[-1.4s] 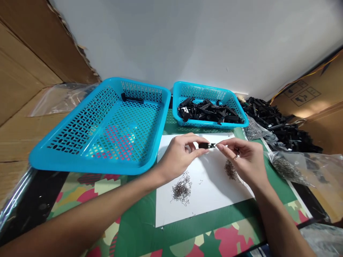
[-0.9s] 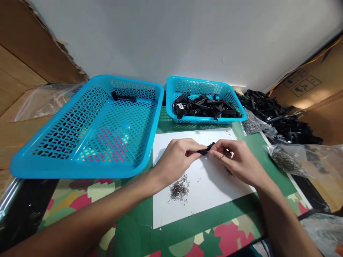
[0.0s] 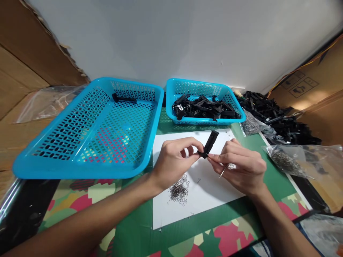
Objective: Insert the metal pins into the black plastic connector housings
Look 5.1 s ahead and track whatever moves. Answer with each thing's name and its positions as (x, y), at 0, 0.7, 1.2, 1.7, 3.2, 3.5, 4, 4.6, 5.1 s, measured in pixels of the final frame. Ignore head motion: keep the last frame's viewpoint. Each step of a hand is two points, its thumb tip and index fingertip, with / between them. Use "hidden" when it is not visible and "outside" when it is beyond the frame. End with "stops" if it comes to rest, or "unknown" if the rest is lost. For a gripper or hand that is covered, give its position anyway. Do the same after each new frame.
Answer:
black plastic connector housing: (210, 144) (210, 143) (210, 146) (205, 148) (205, 150) (205, 151) (205, 150) (204, 151) (202, 153)
left hand: (195, 154)/(203, 154) (200, 154)/(204, 153) (205, 154)/(205, 147) (199, 153)/(202, 149) (200, 156)/(203, 154) (201, 157)/(203, 154) (201, 157)/(203, 156) stops
right hand: (210, 158)/(213, 165) (210, 156)/(207, 156) (214, 148)/(209, 153) (217, 146)/(202, 140) (206, 155)/(209, 160) (209, 157)/(208, 160) (208, 158)/(205, 161) (215, 148)/(205, 148) (208, 145)/(211, 144)

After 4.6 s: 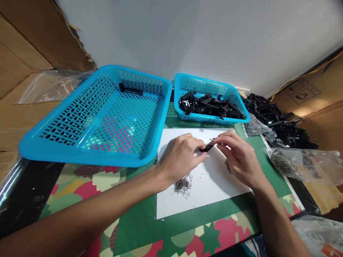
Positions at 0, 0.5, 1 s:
right hand: (220, 144)/(210, 144) (214, 140)/(217, 140) (214, 141)/(217, 141)

